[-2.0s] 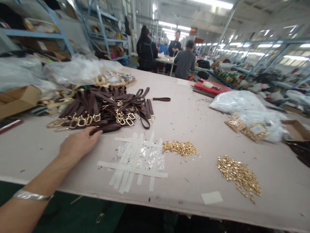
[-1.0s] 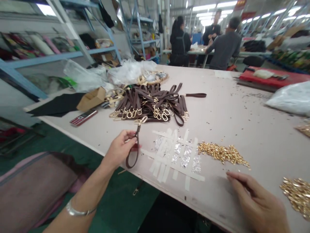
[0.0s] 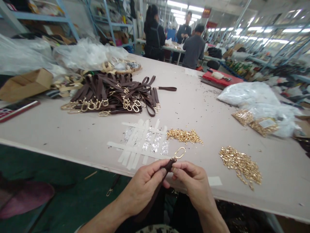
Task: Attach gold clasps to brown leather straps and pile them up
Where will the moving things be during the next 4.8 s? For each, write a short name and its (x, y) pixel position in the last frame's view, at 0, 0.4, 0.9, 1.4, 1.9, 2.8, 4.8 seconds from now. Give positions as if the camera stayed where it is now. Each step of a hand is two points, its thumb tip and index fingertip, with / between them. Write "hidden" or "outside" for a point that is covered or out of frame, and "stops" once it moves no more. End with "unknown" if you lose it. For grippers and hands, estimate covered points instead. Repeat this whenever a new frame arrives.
brown leather strap with gold clasp: (168, 168) (171, 170) (179, 168) (181, 161) (180, 159) (181, 164) hidden
pile of brown leather straps: (112, 95) (112, 95) (112, 95) (112, 95) (112, 95) (112, 95) (121, 100)
left hand: (168, 170)/(176, 162) (169, 175)/(178, 164) (181, 171)/(182, 162) (184, 166)/(181, 159) (186, 164)/(184, 161) (184, 168)/(188, 167) (85, 88)/(70, 87)
right hand: (174, 170)/(172, 171) (175, 173)/(176, 174) (196, 165)/(198, 164) (228, 165)/(224, 162) (214, 162)/(215, 159) (189, 167)/(189, 166) (177, 109)/(176, 104)

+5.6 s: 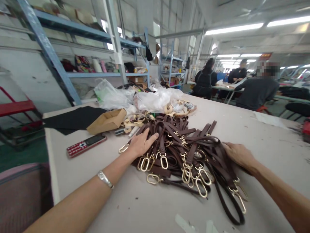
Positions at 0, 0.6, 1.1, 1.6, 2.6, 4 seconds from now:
pile of brown leather straps: (183, 154) (162, 170) (154, 184) (159, 164) (158, 175) (158, 198)
left hand: (155, 136)/(152, 133) (155, 161)/(152, 150) (140, 171)/(138, 157) (139, 174)/(138, 157) (138, 169)/(136, 155) (140, 167)/(139, 156)

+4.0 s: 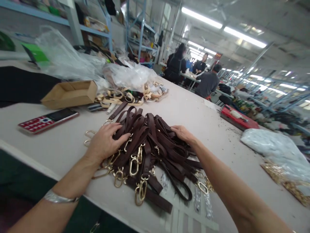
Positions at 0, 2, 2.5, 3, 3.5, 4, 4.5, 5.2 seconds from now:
pile of brown leather straps: (145, 150) (170, 167) stops
right hand: (166, 130)/(166, 130) (224, 199)/(215, 196) (239, 227)/(231, 217) outside (240, 224)/(234, 222) (245, 228)/(239, 228) outside outside

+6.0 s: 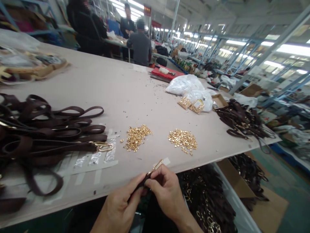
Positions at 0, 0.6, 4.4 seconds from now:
brown leather strap with gold clasp: (145, 179) (152, 171) hidden
brown leather strap with gold clasp: (12, 205) hidden (114, 195)
left hand: (143, 190)/(149, 174) (157, 173)/(157, 170) unknown
right hand: (147, 183)/(152, 182) (188, 153)/(186, 152) (99, 201)/(102, 202)

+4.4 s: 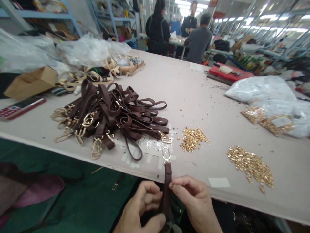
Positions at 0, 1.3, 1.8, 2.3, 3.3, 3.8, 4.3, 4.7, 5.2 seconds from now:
brown leather strap with gold clasp: (167, 181) (183, 192) (198, 195) (195, 180) (197, 187) hidden hidden hidden hidden
brown leather strap with gold clasp: (132, 146) (132, 146) (132, 146) (132, 146) (132, 146) (132, 146) (134, 148) (130, 150) (129, 153)
right hand: (172, 186)/(172, 187) (189, 194)/(190, 196) (212, 197)/(215, 195) (270, 190)/(263, 185) (207, 193)/(213, 195) unknown

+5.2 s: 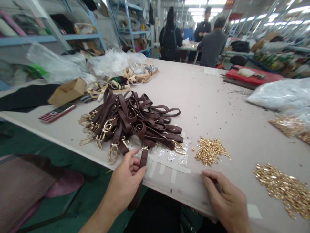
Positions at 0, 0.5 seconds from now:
brown leather strap with gold clasp: (143, 162) (176, 191)
left hand: (147, 165)/(142, 152) (180, 201)/(185, 184)
right hand: (204, 178)/(202, 175) (186, 201)/(184, 200)

